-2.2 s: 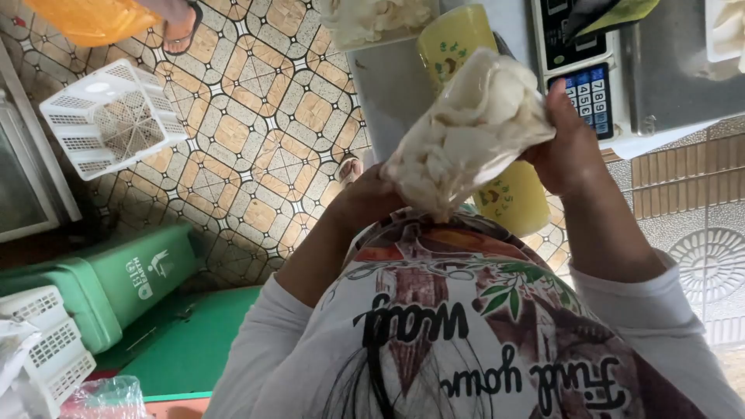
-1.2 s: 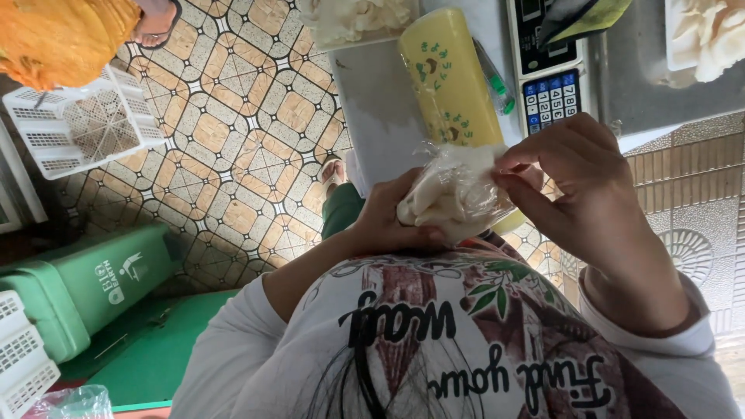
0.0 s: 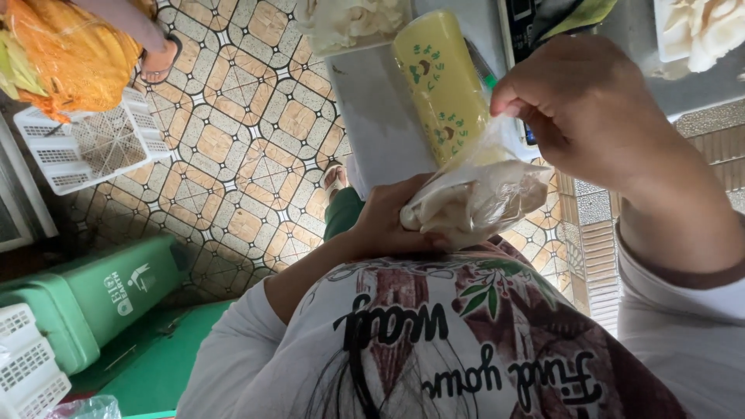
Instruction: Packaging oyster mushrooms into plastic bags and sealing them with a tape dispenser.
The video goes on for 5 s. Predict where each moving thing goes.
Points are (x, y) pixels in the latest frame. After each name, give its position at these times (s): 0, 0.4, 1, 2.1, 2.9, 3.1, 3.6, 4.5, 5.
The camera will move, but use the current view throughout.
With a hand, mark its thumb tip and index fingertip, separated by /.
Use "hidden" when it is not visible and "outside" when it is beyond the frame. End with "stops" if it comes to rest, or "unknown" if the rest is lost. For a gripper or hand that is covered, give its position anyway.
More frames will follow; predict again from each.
plastic-wrapped white tray of oyster mushrooms: (471, 204) (473, 203) (474, 191) (461, 203) (465, 204) (462, 206) (452, 194) (440, 183) (436, 188)
left hand: (441, 244)/(443, 177) (438, 246)/(441, 181) (440, 234)/(441, 181) (423, 242)/(434, 189) (426, 247)/(437, 193) (427, 245)/(436, 184) (423, 222)/(428, 171) (430, 203)/(429, 167) (431, 206)/(430, 165)
right hand: (530, 93)/(501, 112) (515, 152)/(513, 146) (532, 123)/(525, 141) (520, 179)/(522, 182) (531, 148)/(526, 165) (508, 151)/(498, 153) (498, 157)/(487, 157) (480, 162)/(479, 160) (457, 173)/(449, 157)

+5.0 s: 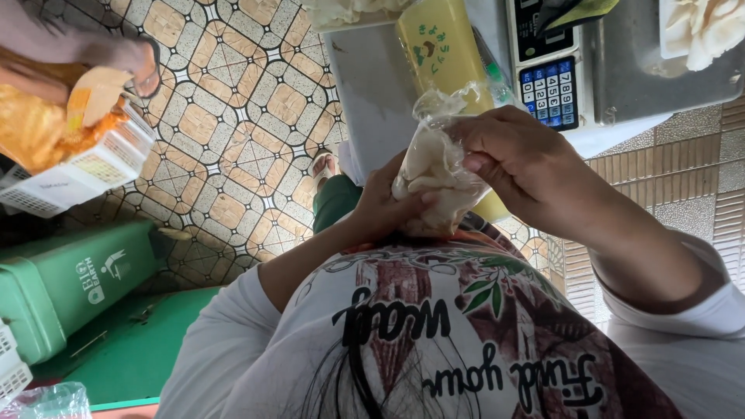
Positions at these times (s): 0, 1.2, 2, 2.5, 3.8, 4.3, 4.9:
plastic-wrapped white tray of oyster mushrooms: (440, 177) (470, 204) (471, 222) (467, 225) (476, 225) (484, 225) (463, 203)
left hand: (432, 197)/(431, 154) (430, 242)/(444, 186) (441, 195)/(433, 203) (463, 174)/(490, 162) (435, 200)/(473, 177) (428, 250)/(486, 211) (405, 184)/(486, 156)
right hand: (467, 161)/(459, 143) (508, 100)/(495, 116) (480, 152)/(484, 160) (476, 159)/(475, 161) (525, 171)/(536, 184) (497, 126)/(503, 139) (443, 70)/(453, 76)

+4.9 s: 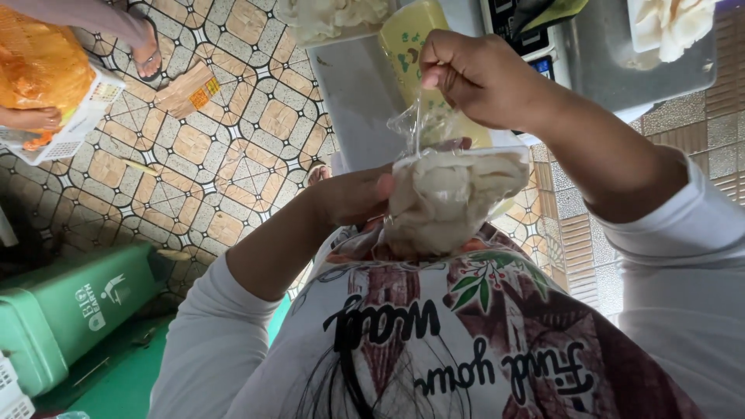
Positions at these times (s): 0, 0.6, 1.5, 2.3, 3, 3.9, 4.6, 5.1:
plastic-wrapped white tray of oyster mushrooms: (452, 200) (456, 187) (447, 196) (441, 194) (420, 172) (365, 114) (416, 222) (401, 200)
left hand: (390, 184)/(471, 154) (372, 115)/(450, 153) (424, 169)/(441, 179) (391, 148)/(455, 162) (356, 116)/(429, 125) (266, 75)/(335, 64) (342, 183)/(432, 182) (391, 182)/(385, 144)
right hand: (424, 73)/(435, 78) (432, 115)/(449, 129) (440, 119)/(416, 121) (487, 136)/(467, 132) (454, 122)/(435, 112) (452, 121)/(397, 165) (398, 211)/(383, 211) (408, 156)/(384, 161)

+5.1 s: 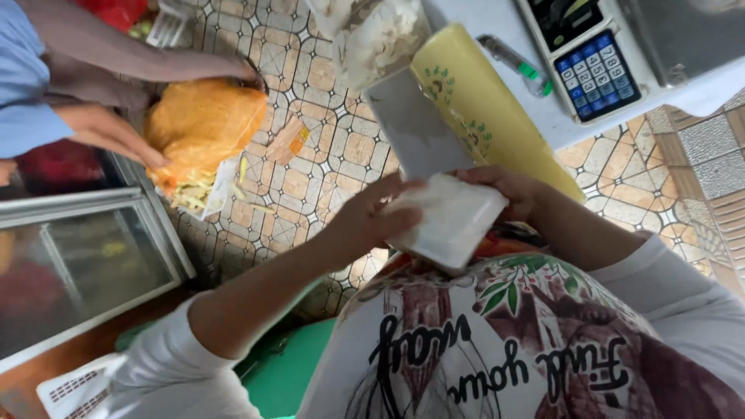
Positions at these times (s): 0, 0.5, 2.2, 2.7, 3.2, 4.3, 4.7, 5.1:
plastic-wrapped white tray of oyster mushrooms: (448, 221) (425, 167) (431, 134) stops
left hand: (421, 212)/(422, 176) (400, 153)/(369, 139) (356, 15)/outside unknown
right hand: (459, 176)/(439, 183) (458, 153)/(472, 130) (389, 145)/(416, 101) (436, 129)/(467, 109) outside outside outside outside

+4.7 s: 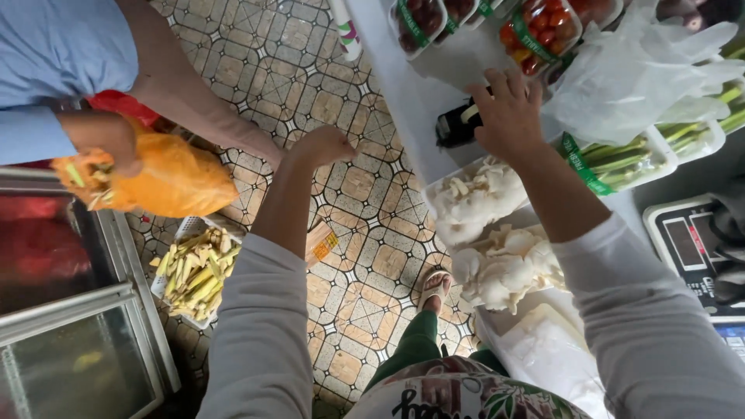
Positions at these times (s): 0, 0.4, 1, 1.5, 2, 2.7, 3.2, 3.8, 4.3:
left hand: (356, 156)/(334, 157) (333, 150)/(323, 151) (343, 160)/(330, 162) (351, 172)/(342, 166) (336, 190)/(338, 187) (498, 352)/(506, 342) (517, 371)/(556, 341) (518, 355)/(553, 341) (506, 347)/(544, 336)
right hand: (491, 123)/(474, 84) (484, 128)/(479, 85) (435, 120)/(436, 114) (440, 113)/(442, 121) (441, 146)/(445, 146) outside outside outside outside

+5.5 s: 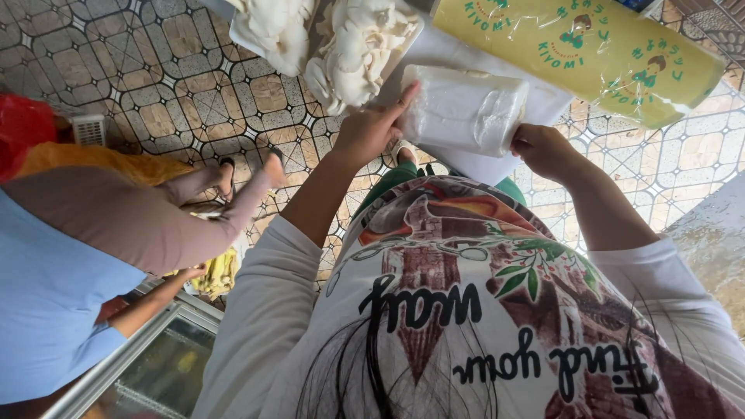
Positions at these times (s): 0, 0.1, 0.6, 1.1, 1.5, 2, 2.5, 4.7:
left hand: (401, 134)/(417, 88) (401, 134)/(416, 87) (406, 140)/(399, 82) (411, 141)/(388, 140) (410, 145)/(404, 138) (441, 137)/(412, 87) (472, 129)/(448, 75) (113, 79)/(121, 83)
right hand: (516, 143)/(510, 145) (515, 142)/(508, 145) (522, 134)/(522, 112) (513, 135)/(511, 112) (513, 134)/(510, 108) (523, 142)/(527, 116) (533, 127)/(538, 109) unknown

